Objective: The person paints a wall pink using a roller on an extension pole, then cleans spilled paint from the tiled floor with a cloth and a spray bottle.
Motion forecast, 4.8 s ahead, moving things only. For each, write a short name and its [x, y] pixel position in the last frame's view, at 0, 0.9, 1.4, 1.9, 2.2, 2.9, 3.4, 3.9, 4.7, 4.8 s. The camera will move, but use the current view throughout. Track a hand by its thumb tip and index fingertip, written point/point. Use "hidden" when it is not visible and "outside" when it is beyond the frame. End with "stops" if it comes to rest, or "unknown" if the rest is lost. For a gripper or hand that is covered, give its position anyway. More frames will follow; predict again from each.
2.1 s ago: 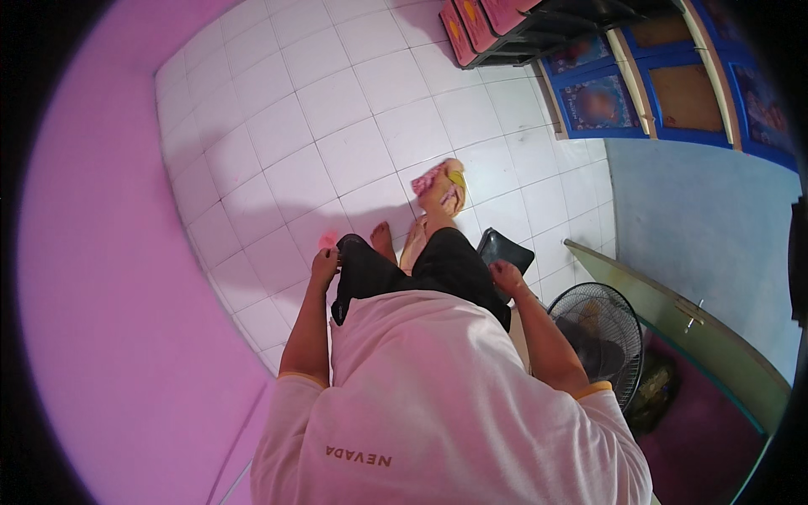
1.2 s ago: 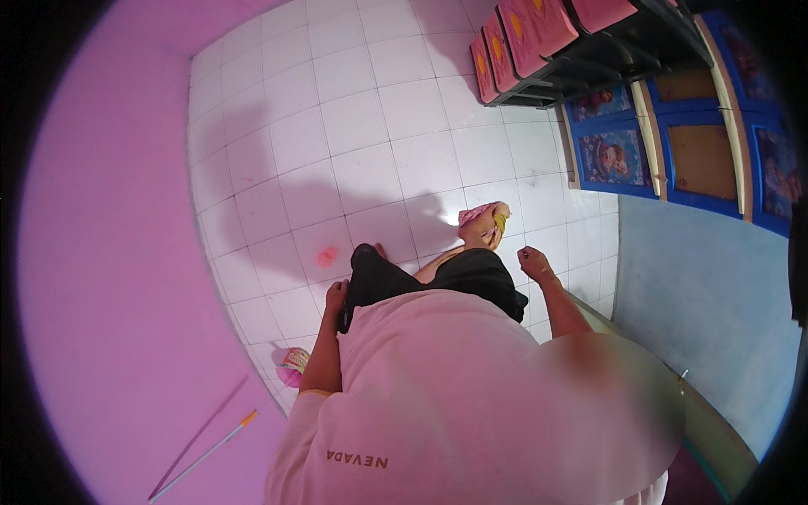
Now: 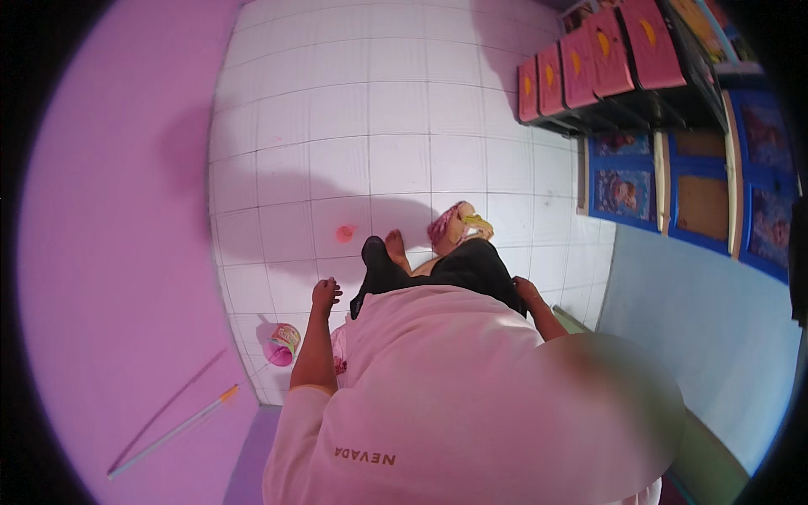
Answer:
left hand: [333, 277]/[336, 282] [329, 210]/[332, 217] [325, 128]/[329, 139] [323, 97]/[316, 107] [328, 19]/[327, 28] outside outside outside outside outside
right hand: [507, 283]/[509, 281] [506, 237]/[506, 233] [488, 83]/[489, 91] [492, 94]/[494, 101] [493, 66]/[492, 71] [478, 47]/[479, 51] outside/[494, 3] [481, 3]/[482, 6] [478, 16]/[478, 18] [483, 16]/[482, 19]

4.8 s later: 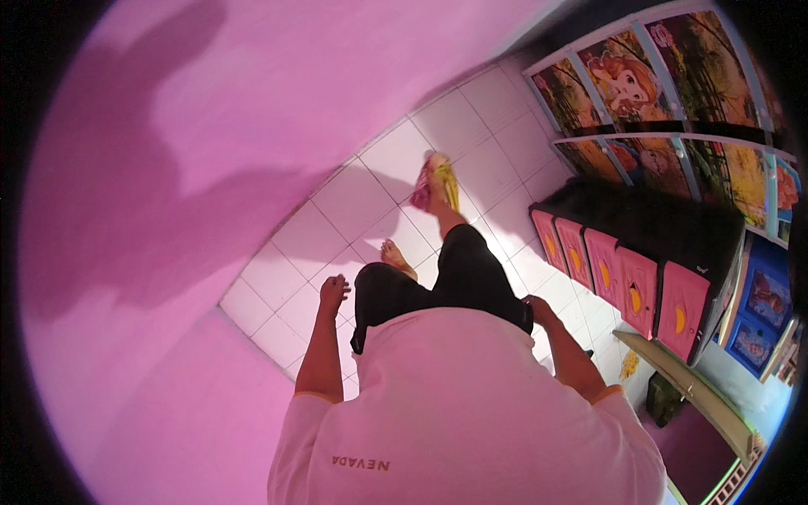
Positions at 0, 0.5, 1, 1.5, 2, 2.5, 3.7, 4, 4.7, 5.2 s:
left hand: [341, 274]/[344, 279] [330, 306]/[334, 310] [332, 267]/[337, 272] [329, 286]/[333, 291] [343, 304]/[346, 307] [350, 262]/[354, 266] [402, 170]/[402, 180] [400, 196]/[402, 205] [440, 150]/[437, 159] [416, 193]/[413, 204]
right hand: [522, 305]/[521, 303] [495, 241]/[496, 242] [516, 271]/[515, 272] [497, 211]/[500, 214] [521, 282]/[520, 278] [535, 209]/[534, 210] [586, 192]/[585, 197] [589, 154]/[588, 158] [586, 162]/[584, 165] [574, 216]/[573, 220]

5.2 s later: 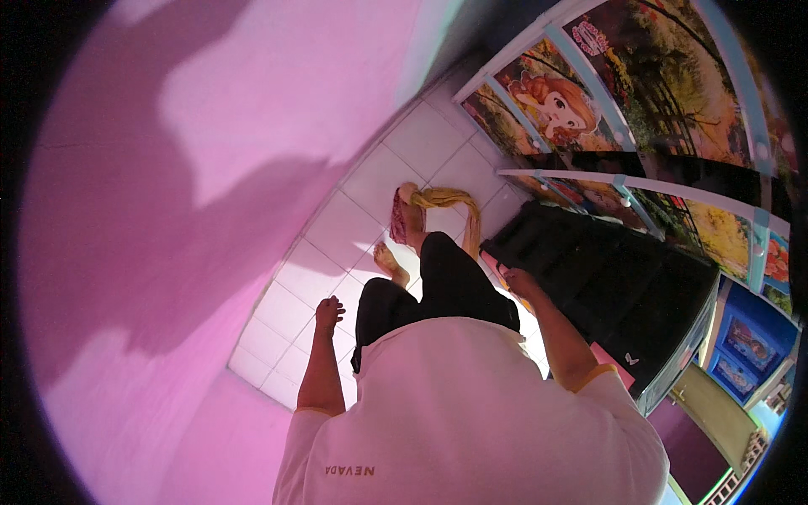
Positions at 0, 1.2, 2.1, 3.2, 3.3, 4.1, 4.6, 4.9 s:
left hand: [335, 296]/[338, 301] [329, 268]/[334, 272] [363, 252]/[367, 258] [352, 258]/[359, 261] [348, 249]/[355, 252] [380, 303]/[388, 308] [367, 257]/[372, 260] [423, 289]/[431, 293]
right hand: [504, 276]/[504, 278] [508, 217]/[507, 219] [513, 155]/[513, 154] [541, 152]/[543, 148] [541, 150]/[542, 147] [522, 138]/[522, 133] [539, 123]/[541, 121] [493, 84]/[493, 83]

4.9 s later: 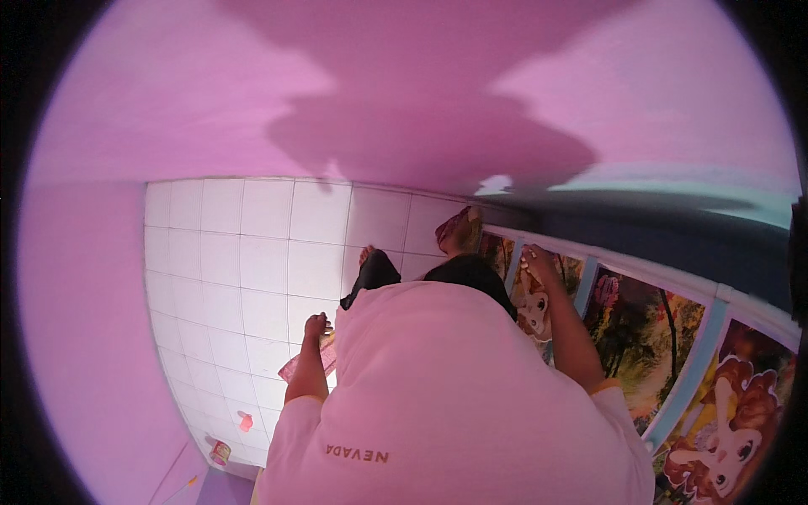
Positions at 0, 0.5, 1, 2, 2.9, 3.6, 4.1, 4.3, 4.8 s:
left hand: [324, 311]/[325, 319] [284, 274]/[285, 281] [294, 260]/[297, 266] [314, 233]/[316, 238] [300, 237]/[302, 241] [308, 286]/[310, 293] [298, 232]/[301, 238] [265, 283]/[269, 288] [308, 329]/[312, 336]
right hand: [523, 250]/[523, 249] [497, 302]/[498, 300] [513, 302]/[518, 296] [525, 323]/[523, 312] [504, 342]/[506, 334] [527, 277]/[530, 269] [502, 318]/[502, 318] [495, 310]/[496, 306] [480, 259]/[482, 256]

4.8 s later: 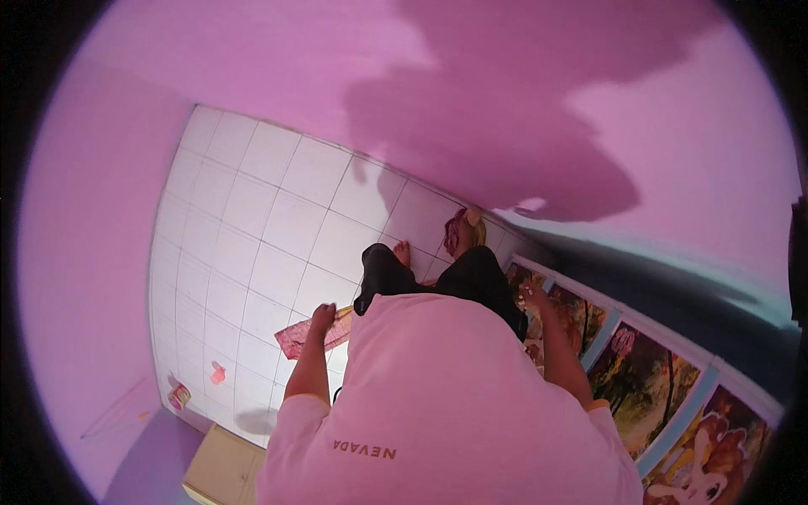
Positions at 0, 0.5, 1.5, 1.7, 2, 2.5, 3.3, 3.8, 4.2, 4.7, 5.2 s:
left hand: [334, 302]/[334, 310] [335, 245]/[339, 252] [310, 308]/[318, 310] [291, 321]/[300, 320] [302, 324]/[312, 325] [265, 313]/[274, 312] [333, 323]/[341, 319] [254, 319]/[265, 319] [266, 321]/[288, 316] [225, 405]/[230, 397] [234, 457]/[238, 451]
right hand: [518, 286]/[519, 284] [521, 246]/[519, 244] [428, 176]/[432, 175] [381, 168]/[387, 168] [349, 158]/[351, 157] [275, 141]/[283, 142] [289, 159]/[297, 155] [240, 158]/[248, 154] [208, 182]/[214, 178] [196, 261]/[199, 255] [195, 306]/[195, 307]

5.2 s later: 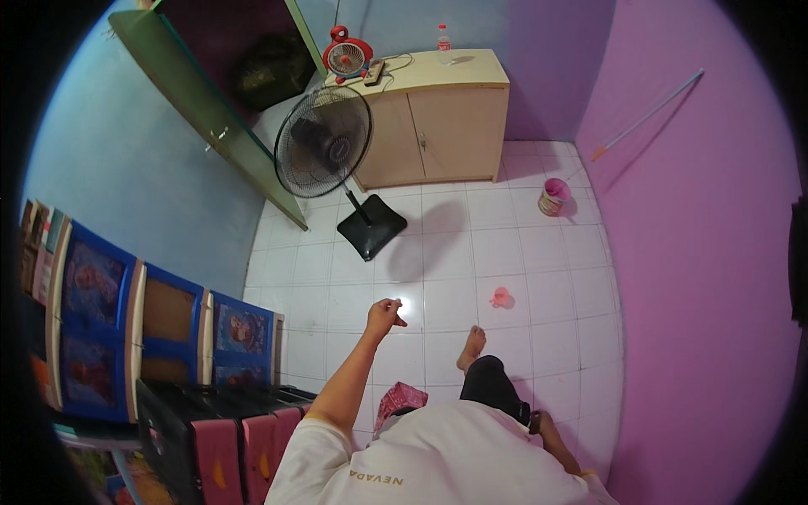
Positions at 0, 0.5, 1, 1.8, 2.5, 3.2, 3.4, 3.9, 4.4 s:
clear plastic bottle: [443, 40] [443, 40] [443, 40] [437, 43] [562, 218] [551, 472] [556, 499] outside outside
red bottle cap: [442, 27] [442, 27] [442, 27] [439, 30] [584, 212] [609, 432] [599, 491] outside outside
left hand: [400, 298]/[402, 305] [426, 149]/[421, 140] [424, 56]/[405, 49] [440, 46]/[430, 46] [550, 234]/[569, 215] [528, 456]/[549, 465] [528, 482]/[549, 491] outside outside
right hand: [525, 430]/[528, 422] [542, 323]/[540, 325] [496, 367]/[497, 373] [475, 313]/[473, 321] [570, 262]/[579, 272] [549, 482]/[540, 483] outside outside outside

